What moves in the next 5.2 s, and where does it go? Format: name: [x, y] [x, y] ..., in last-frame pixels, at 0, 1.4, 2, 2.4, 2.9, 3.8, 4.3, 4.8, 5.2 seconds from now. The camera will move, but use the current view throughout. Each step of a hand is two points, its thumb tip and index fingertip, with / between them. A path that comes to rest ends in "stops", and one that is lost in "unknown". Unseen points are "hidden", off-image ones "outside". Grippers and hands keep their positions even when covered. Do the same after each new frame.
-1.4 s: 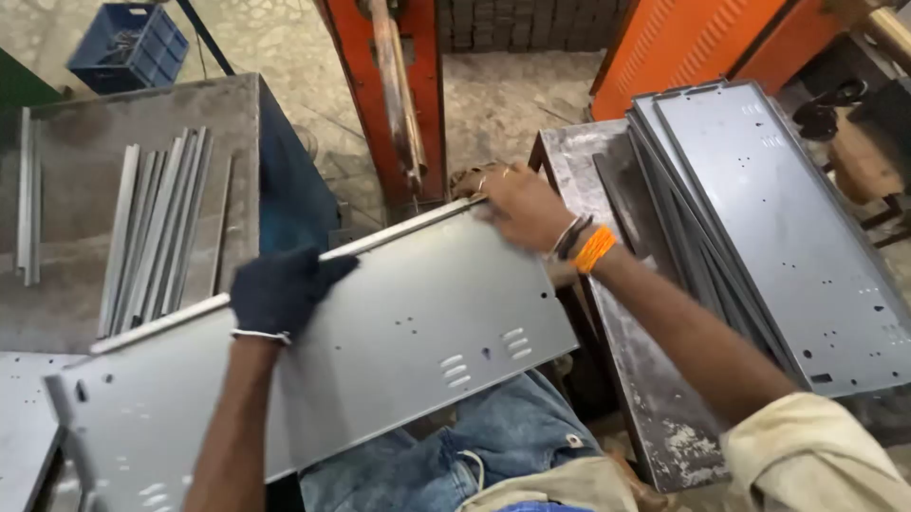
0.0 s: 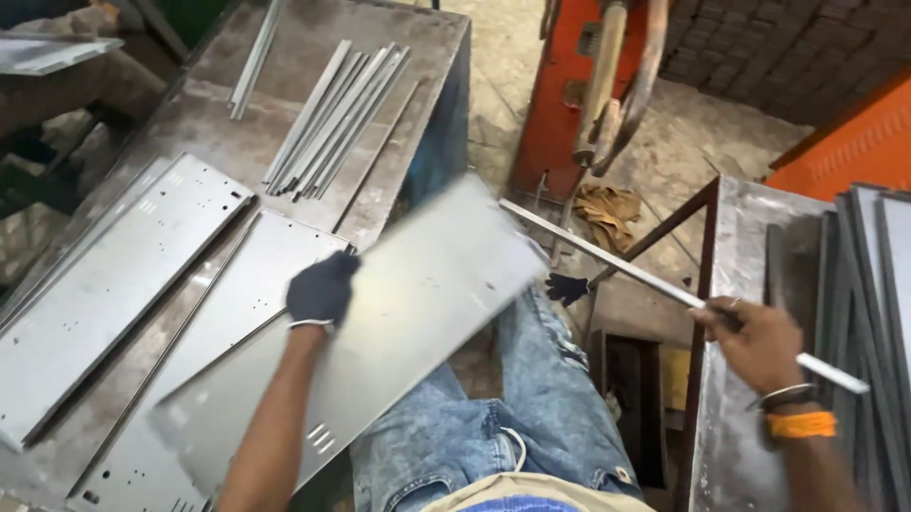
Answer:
grey vented sheet-metal panel: [356, 338] hidden hidden hidden [280, 262] stops
grey vented sheet-metal panel: [897, 284] [897, 284] outside outside [788, 258] [610, 196] [591, 204] [615, 194] [604, 174]
long narrow metal bar: [683, 297] outside outside outside outside [838, 196] [669, 106] [701, 122] [702, 122]
thin metal channel strip: [377, 156] [377, 156] [377, 156] [377, 156] [377, 156] [377, 156] [377, 156] [377, 156] [368, 190]
left hand: [350, 264]/[354, 263] [739, 349]/[739, 350] [847, 405]/[838, 402] [815, 382]/[808, 369] [670, 279]/[668, 263] [495, 167]/[480, 84] [493, 95]/[494, 83] [349, 114]/[349, 122] [357, 210]/[351, 214]
right hand: [694, 318]/[704, 308] outside [900, 385]/outside outside [849, 304]/[870, 288] [780, 196]/[783, 181] [676, 109]/[690, 101] [702, 120]/[712, 128] [713, 125]/[715, 132]

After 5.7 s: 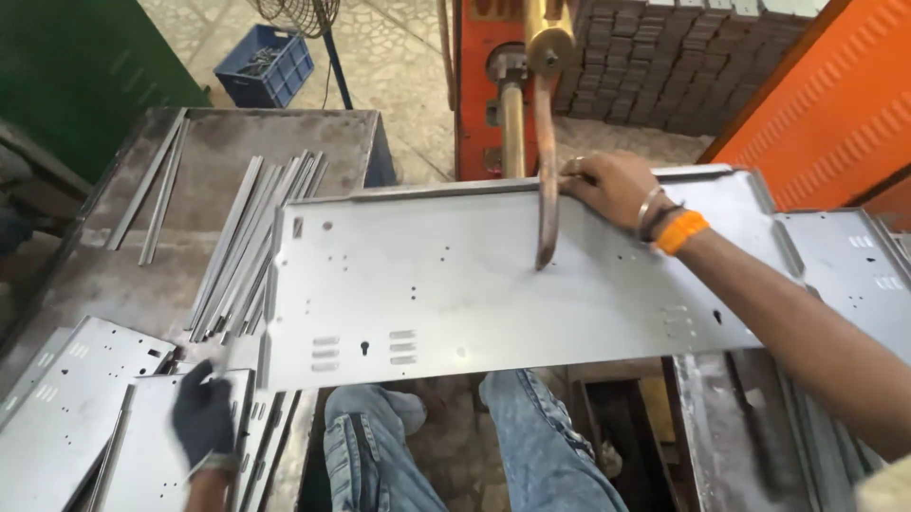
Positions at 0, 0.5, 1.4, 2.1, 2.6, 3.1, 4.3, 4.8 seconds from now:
grey vented sheet-metal panel: [520, 277] [515, 278] [523, 300] [520, 284] [517, 281] [518, 282] stops
thin metal channel strip: [235, 334] [309, 324] [532, 210] [521, 201] [517, 201] [519, 203] [529, 207] [533, 208]
left hand: [224, 385]/[213, 366] [130, 364]/[132, 349] [338, 219]/[337, 211] [330, 224]/[333, 215] [322, 213]/[326, 178] [318, 199]/[320, 168] [341, 207]/[353, 190] [339, 224]/[351, 204]
right hand: [565, 183]/[571, 179] [545, 169]/[553, 161] [561, 193]/[558, 182] [542, 192]/[579, 196] [535, 195]/[569, 189] [533, 199]/[557, 190] [540, 201]/[575, 202] [539, 202]/[551, 197]

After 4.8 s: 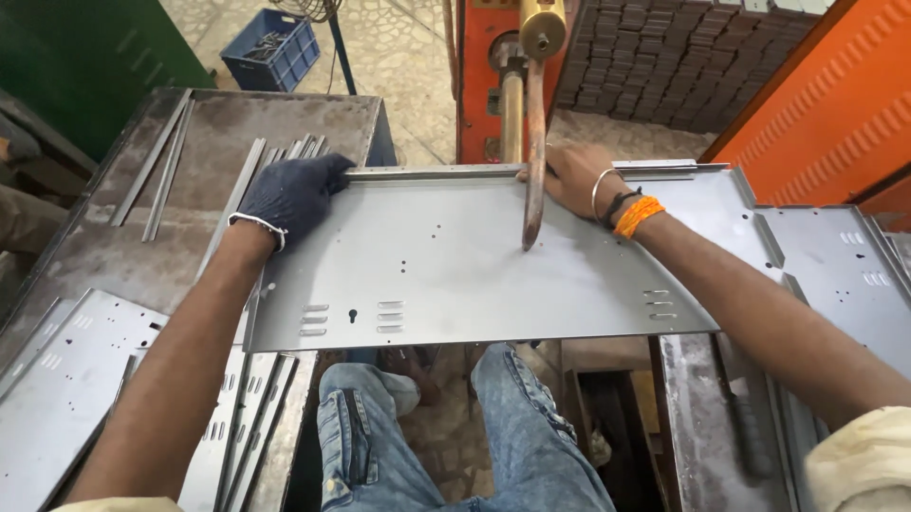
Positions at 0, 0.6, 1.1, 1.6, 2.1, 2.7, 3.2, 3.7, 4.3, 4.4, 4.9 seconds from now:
grey vented sheet-metal panel: [501, 259] [532, 321] [561, 331] [633, 353] [699, 341] [657, 335] [506, 309] [456, 324] [383, 333] [351, 327] [340, 343]
long narrow metal bar: [515, 169] [548, 215] [577, 224] [659, 245] [694, 234] [671, 225] [547, 215] [491, 226] [415, 220] [381, 216] [369, 234]
thin metal channel strip: [512, 178] [544, 223] [573, 232] [645, 252] [689, 244] [663, 234] [541, 221] [493, 234] [417, 227] [381, 224] [371, 241]
left hand: [332, 189]/[345, 172] [353, 240]/[354, 230] [384, 245]/[389, 232] [438, 241]/[449, 235] [481, 183]/[485, 150] [489, 210]/[482, 192] [376, 216]/[360, 190] [504, 243]/[472, 238] [469, 231]/[423, 235] [437, 233]/[391, 236] [397, 247]/[358, 246]
right hand: [523, 177]/[537, 175] [555, 224]/[564, 217] [578, 234]/[601, 235] [637, 248]/[656, 248] [679, 241]/[714, 244] [653, 229]/[684, 224] [596, 225]/[615, 229] [553, 235]/[574, 242] [573, 227]/[575, 215] [575, 225]/[575, 217] [574, 230]/[544, 216]

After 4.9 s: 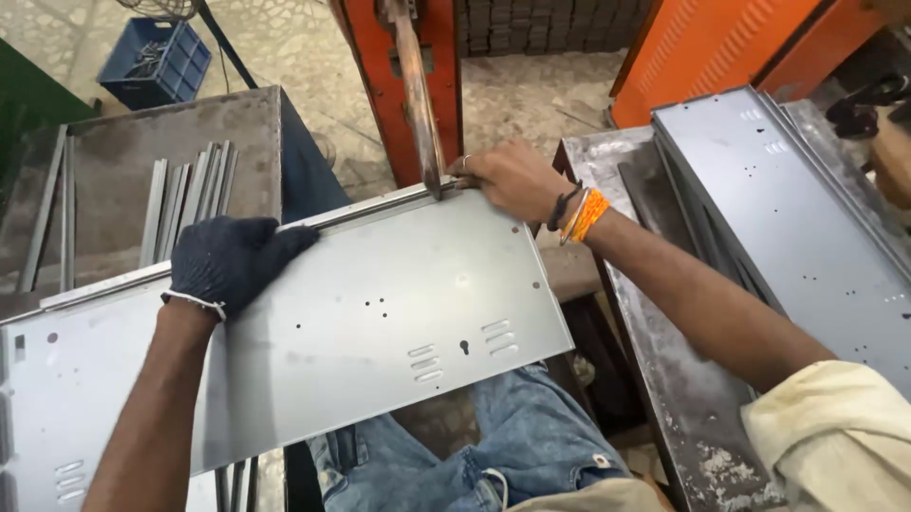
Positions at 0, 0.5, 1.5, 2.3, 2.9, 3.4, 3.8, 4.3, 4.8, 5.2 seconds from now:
grey vented sheet-metal panel: [282, 348] [278, 334] [236, 342] [234, 333] [365, 421] [329, 448] [303, 460] [169, 507] [161, 451] [161, 451]
long narrow metal bar: [278, 232] [287, 237] [245, 252] [260, 259] [351, 309] [360, 324] [421, 292] [503, 300] [502, 304] [769, 268]
thin metal channel strip: [282, 239] [293, 244] [250, 259] [265, 265] [347, 316] hidden hidden hidden hidden hidden
left hand: [310, 237]/[273, 248] [328, 239]/[290, 252] [281, 258]/[242, 274] [298, 265]/[260, 279] [375, 318]/[331, 326] [381, 342]/[351, 329] [343, 350]/[317, 338] outside [451, 297]/[462, 300] [628, 277]/[634, 278]
right hand: [484, 171]/[453, 166] [505, 179]/[469, 163] [479, 184]/[460, 172] [492, 198]/[477, 192] [507, 268]/[497, 235] [458, 306]/[450, 269] [464, 284]/[467, 280] [545, 302]/[553, 296] [545, 331]/[562, 319] [744, 257]/[754, 253]

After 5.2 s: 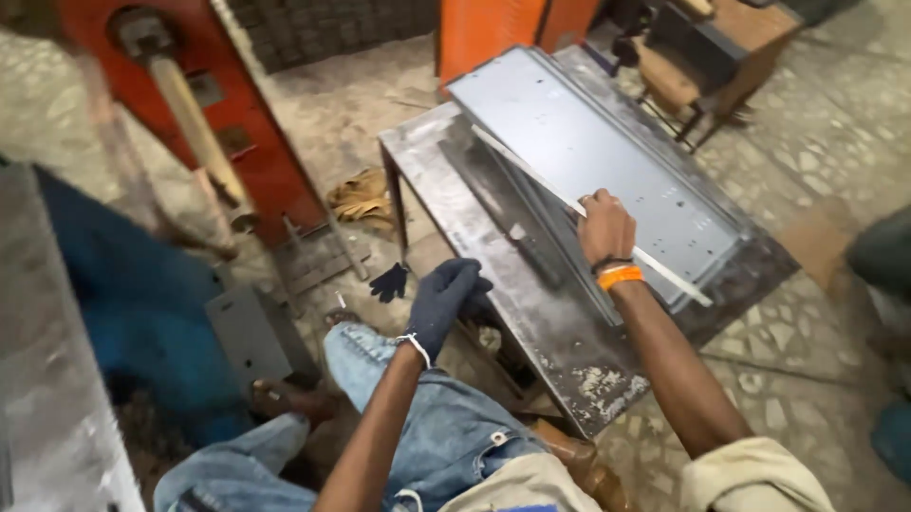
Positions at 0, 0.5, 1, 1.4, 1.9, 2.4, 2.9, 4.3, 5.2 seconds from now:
grey vented sheet-metal panel: [601, 174] [600, 164] [507, 227] [432, 228] [236, 310] [195, 303] [217, 312] [231, 271] [231, 286]
long narrow metal bar: [591, 216] [613, 210] [524, 211] [514, 156] [342, 210] [360, 175] [204, 183] [252, 164] [190, 180]
thin metal channel strip: hidden hidden hidden hidden hidden hidden hidden [40, 435] outside
left hand: [471, 271]/[480, 268] [495, 272]/[502, 273] [517, 258]/[516, 264] [414, 278]/[410, 260] [200, 382]/[197, 348] [17, 346]/outside outside [81, 472]/[68, 478] outside
right hand: [569, 213]/[576, 207] [586, 213]/[597, 204] [511, 228]/[517, 226] [533, 199]/[527, 206] [365, 254]/[359, 237] [367, 175]/[369, 163] [222, 174]/[238, 153] [263, 166]/[282, 155] [215, 172]/[226, 163]

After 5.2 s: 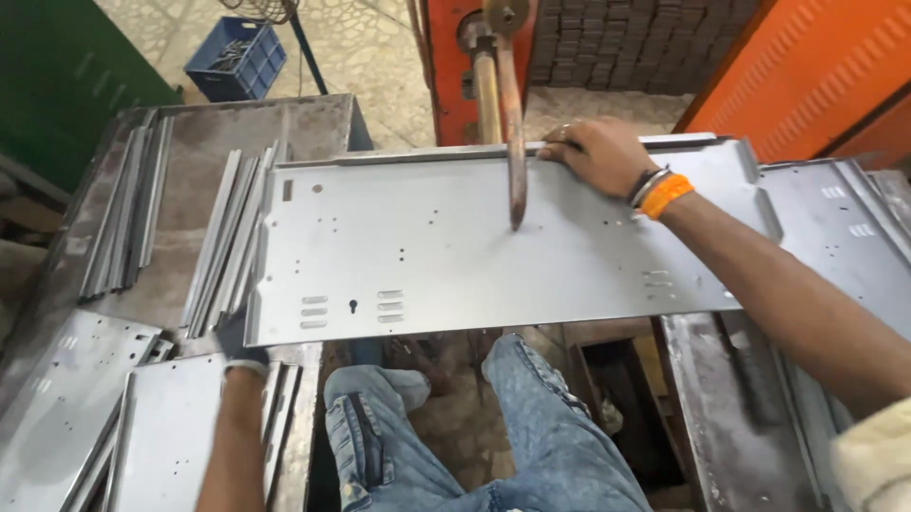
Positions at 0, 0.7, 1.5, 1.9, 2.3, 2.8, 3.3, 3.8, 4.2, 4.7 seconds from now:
grey vented sheet-metal panel: [505, 245] [496, 261] [510, 254] [512, 249] [514, 249] [515, 253] [516, 278] [522, 324] [584, 314] [612, 317]
long narrow metal bar: [520, 148] [517, 153] [525, 154] [514, 152] [515, 154] [524, 155] [531, 172] [541, 214] [589, 208] [630, 214]
thin metal channel strip: [253, 263] [356, 248] [514, 167] [511, 163] [513, 165] [517, 164] [528, 179] [537, 222] [585, 217] [625, 222]
left hand: [253, 296]/[262, 285] [158, 280]/[164, 275] [349, 187]/[310, 182] [312, 184]/[319, 169] [316, 172]/[315, 148] [331, 191]/[345, 176] [332, 207]/[335, 199] [333, 247]/[335, 238] [392, 239]/[394, 227] [431, 231]/[427, 224]
right hand: [546, 151]/[549, 146] [532, 149]/[545, 145] [541, 158]/[540, 146] [543, 156]/[537, 146] [545, 157]/[542, 145] [539, 158]/[542, 151] [561, 176]/[586, 182] [577, 222]/[595, 219] [609, 218]/[659, 219] [639, 224]/[659, 208]

